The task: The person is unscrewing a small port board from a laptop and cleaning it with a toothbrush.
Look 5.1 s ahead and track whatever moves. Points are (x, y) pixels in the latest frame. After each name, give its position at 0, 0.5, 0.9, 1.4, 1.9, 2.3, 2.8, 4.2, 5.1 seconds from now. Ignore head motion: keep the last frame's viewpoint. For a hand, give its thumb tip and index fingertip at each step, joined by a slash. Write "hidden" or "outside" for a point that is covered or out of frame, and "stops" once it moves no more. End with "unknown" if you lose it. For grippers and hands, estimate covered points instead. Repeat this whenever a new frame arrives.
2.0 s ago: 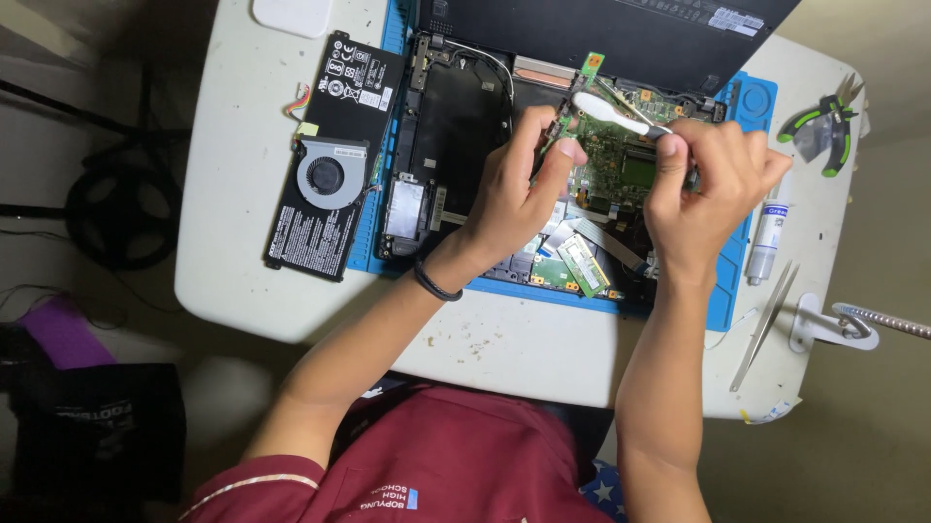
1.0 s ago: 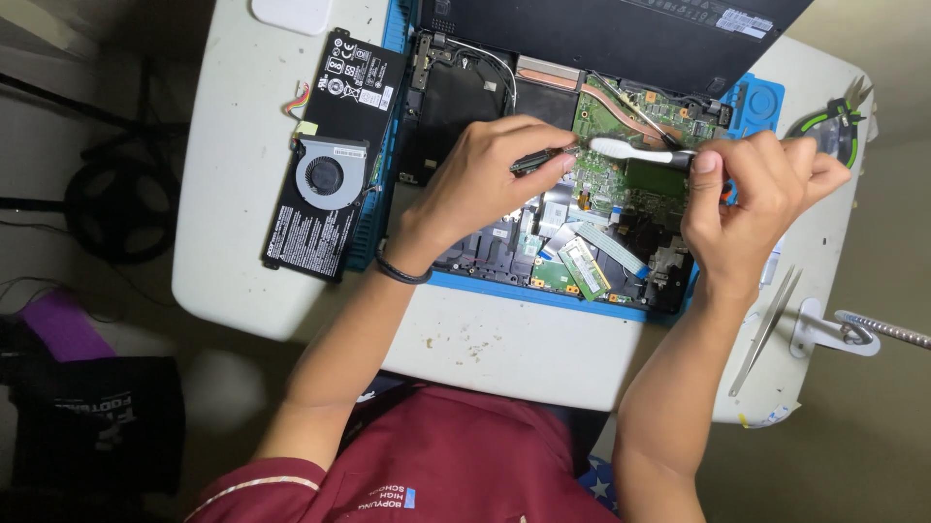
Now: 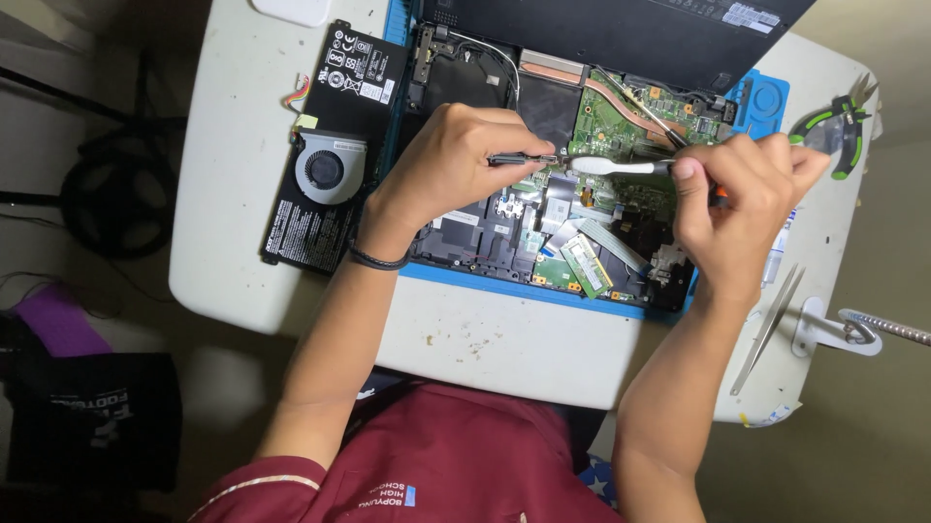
toothbrush with white head: (660, 169) (633, 170) (674, 170) (640, 173) (668, 173) (667, 177) (654, 170) (653, 147) (643, 169)
small green port board: (532, 158) (533, 162) (529, 156) (535, 165) (530, 159) (539, 168) (543, 156) (554, 144) (561, 142)
left hand: (539, 165)/(548, 154) (538, 164)/(553, 158) (542, 163)/(549, 151) (539, 166)/(554, 160) (537, 166)/(548, 154) (541, 173)/(553, 164) (522, 173)/(555, 154) (540, 114)/(530, 133) (548, 116)/(541, 132)
right hand: (694, 155)/(681, 187) (661, 152)/(661, 186) (702, 156)/(693, 187) (665, 157)/(665, 192) (696, 156)/(692, 191) (693, 163)/(690, 192) (682, 156)/(671, 187) (679, 133)/(684, 160) (665, 157)/(678, 182)

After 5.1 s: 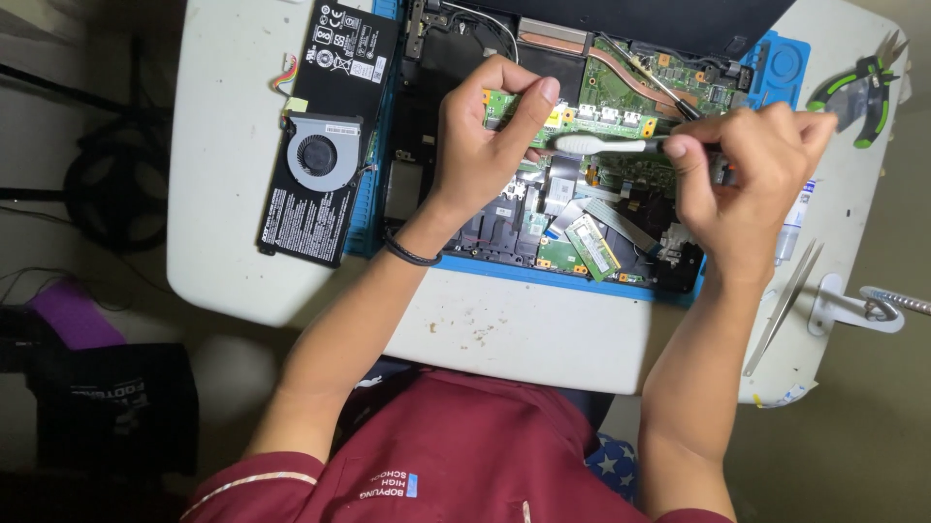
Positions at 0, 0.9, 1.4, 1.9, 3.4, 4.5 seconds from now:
toothbrush with white head: (652, 145) (653, 138) (667, 140) (688, 134) (701, 139) (691, 138)
small green port board: (561, 119) (559, 121) (551, 115) (537, 108) (539, 111) (550, 116)
left hand: (547, 91)/(541, 109) (556, 96)/(540, 109) (545, 84)/(528, 98) (534, 79)/(513, 94) (535, 81)/(513, 94) (542, 87)/(522, 99)
right hand: (675, 132)/(689, 159) (684, 125)/(690, 154) (698, 128)/(701, 155) (724, 125)/(722, 150) (734, 127)/(733, 158) (729, 128)/(724, 156)

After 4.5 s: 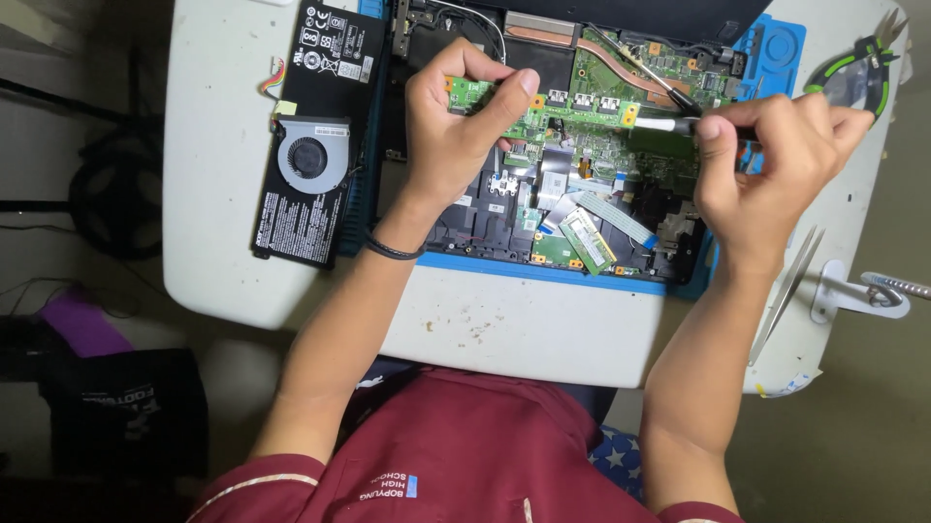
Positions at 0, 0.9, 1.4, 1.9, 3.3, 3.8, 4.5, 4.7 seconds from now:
toothbrush with white head: (682, 126) (668, 128) (643, 134) (632, 146) (684, 134) (670, 124) (659, 130) (634, 131)
small green port board: (535, 109) (544, 122) (548, 118) (547, 121) (575, 130) (566, 122) stops
left hand: (525, 80)/(506, 93) (543, 96)/(526, 108) (533, 86)/(516, 113) (534, 86)/(519, 112) (519, 82)/(565, 106) (503, 66)/(593, 86) (500, 64)/(594, 82) (499, 63)/(594, 78)
right hand: (721, 114)/(716, 143) (699, 116)/(703, 143) (672, 119)/(678, 144) (661, 127)/(669, 159) (623, 141)/(644, 121) (616, 127)/(633, 108) (681, 133)/(687, 126) (657, 133)/(662, 129)

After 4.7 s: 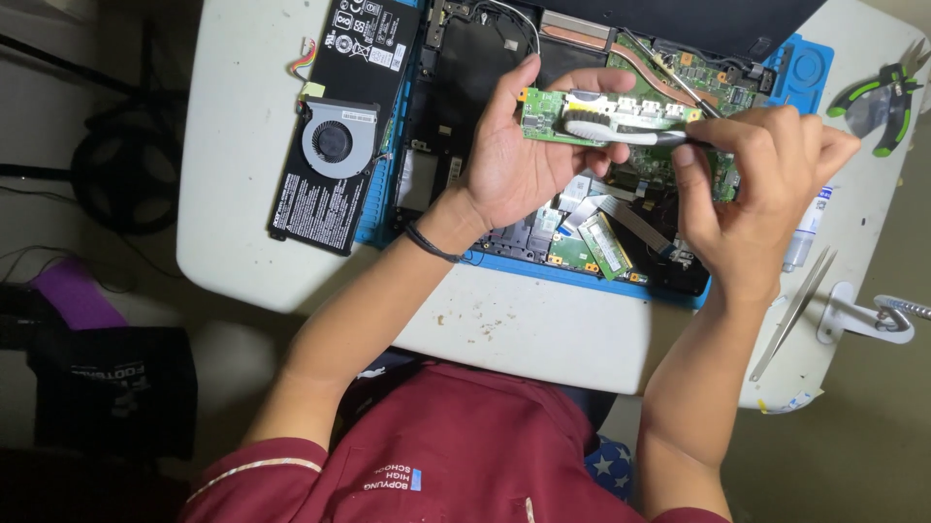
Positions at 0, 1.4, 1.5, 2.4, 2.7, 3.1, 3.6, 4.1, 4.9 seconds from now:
toothbrush with white head: (666, 138) (654, 145) (667, 143) (657, 134) (654, 144) (631, 150) (640, 145) (627, 138) (648, 127)
small green port board: (602, 118) (596, 107) (591, 103) (602, 114) (603, 119) (611, 124) (611, 126) (606, 129) (605, 137)
left hand: (538, 60)/(632, 82) (529, 49)/(618, 71) (523, 46)/(615, 68) (538, 58)/(626, 85) (544, 58)/(630, 99) (552, 64)/(647, 88) (549, 65)/(646, 80) (523, 61)/(654, 107) (515, 54)/(661, 107)
right hand: (690, 142)/(695, 138) (688, 133)/(693, 148) (698, 132)/(703, 150) (687, 127)/(688, 137) (678, 141)/(683, 148) (653, 139)/(663, 151) (665, 141)/(669, 147) (658, 141)/(658, 143) (678, 128)/(677, 133)

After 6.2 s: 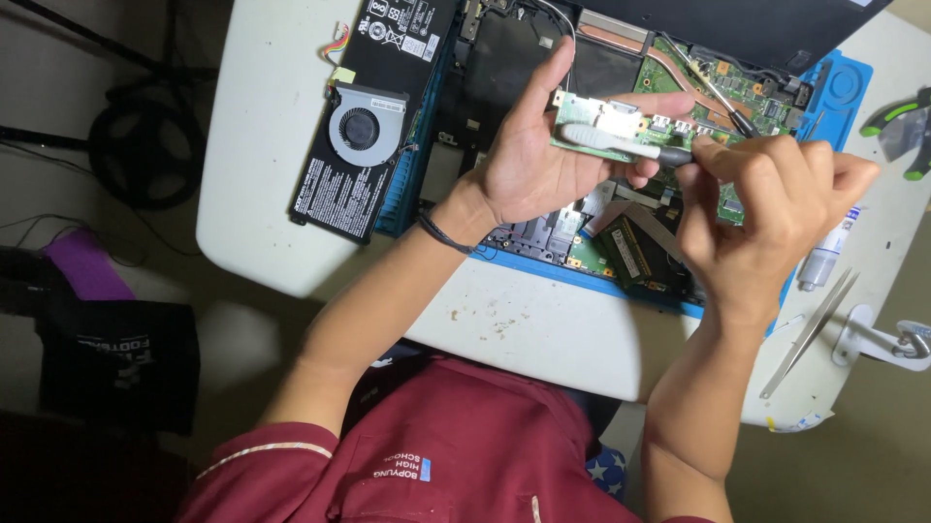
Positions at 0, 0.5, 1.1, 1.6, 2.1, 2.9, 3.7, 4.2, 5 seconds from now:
toothbrush with white head: (671, 155) (667, 161) (680, 145) (669, 161) (672, 160) (678, 158) (753, 138) (739, 133) (671, 156)
left hand: (565, 40)/(691, 104) (584, 57)/(687, 91) (589, 61)/(690, 114) (590, 67)/(693, 105) (595, 71)/(696, 118) (563, 48)/(691, 87) (558, 48)/(689, 87) (557, 37)/(679, 75) (550, 39)/(680, 81)
right hand: (695, 153)/(699, 159) (692, 157)/(696, 162) (713, 144)/(712, 150) (697, 157)/(700, 163) (701, 157)/(708, 169) (706, 152)/(707, 159) (775, 146)/(782, 160) (762, 137)/(774, 152) (697, 154)/(702, 162)

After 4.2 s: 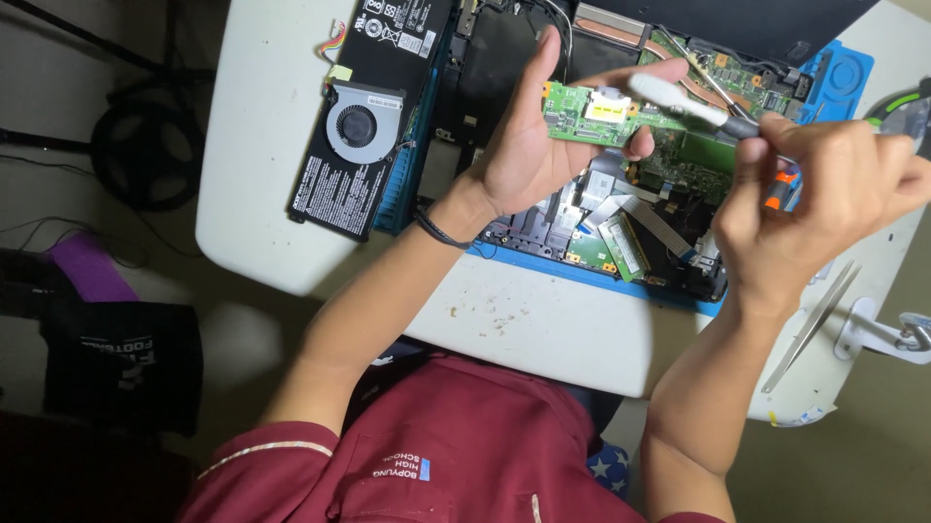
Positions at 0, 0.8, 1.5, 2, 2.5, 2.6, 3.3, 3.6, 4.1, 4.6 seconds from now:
toothbrush with white head: (738, 126) (669, 150) (680, 144) (670, 147) (745, 138) (736, 144) (657, 144) (675, 142) (679, 147) (683, 143)
small green port board: (623, 118) (632, 108) (620, 89) (623, 97) (610, 87) (610, 89) (630, 112) (631, 117) stops
left hand: (553, 31)/(677, 69) (547, 33)/(677, 73) (542, 25)/(653, 55) (551, 29)/(656, 67) (544, 21)/(643, 55) (547, 26)/(647, 57) (551, 36)/(671, 75) (549, 39)/(677, 72) (561, 40)/(678, 76) (572, 47)/(676, 72)
right hand: (761, 130)/(772, 145) (695, 147)/(700, 156) (720, 144)/(715, 150) (707, 142)/(704, 156) (769, 150)/(781, 169) (762, 148)/(767, 164) (692, 142)/(697, 147) (706, 143)/(710, 150) (708, 142)/(712, 151) (719, 140)/(726, 154)

